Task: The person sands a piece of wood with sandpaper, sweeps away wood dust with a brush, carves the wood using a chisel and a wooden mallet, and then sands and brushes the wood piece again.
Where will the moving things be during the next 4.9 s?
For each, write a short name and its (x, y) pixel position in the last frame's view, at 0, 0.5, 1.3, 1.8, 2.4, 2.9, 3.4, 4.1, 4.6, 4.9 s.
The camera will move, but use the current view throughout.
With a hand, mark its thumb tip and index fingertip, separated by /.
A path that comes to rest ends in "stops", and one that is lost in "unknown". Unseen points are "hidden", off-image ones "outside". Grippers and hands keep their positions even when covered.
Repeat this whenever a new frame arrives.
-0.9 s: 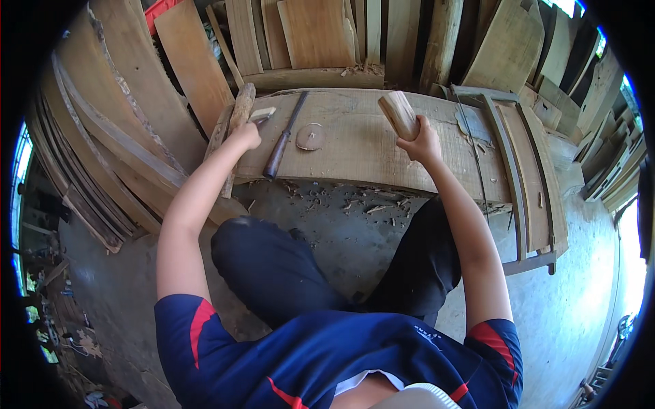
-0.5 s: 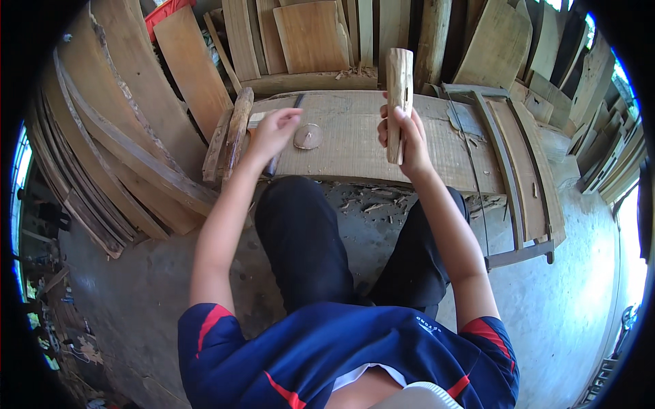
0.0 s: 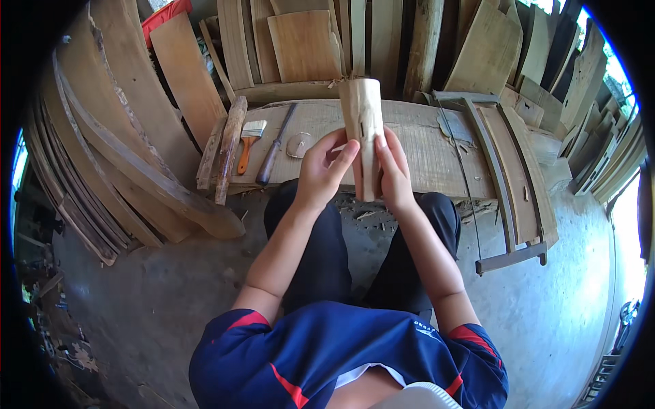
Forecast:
short pale wood piece: (363, 133) (352, 144) (356, 147) (352, 148) (352, 150) (352, 150) (351, 152) (372, 149) (374, 141) (372, 140)
left hand: (355, 143)/(356, 131) (331, 151)/(338, 142) (331, 151)/(342, 148) (328, 152)/(339, 153) (329, 154)/(340, 154) (328, 154)/(340, 155) (327, 156)/(338, 156) (350, 163)/(343, 164) (155, 198)/(148, 102) unknown
right hand: (383, 138)/(370, 125) (362, 157)/(375, 128) unknown

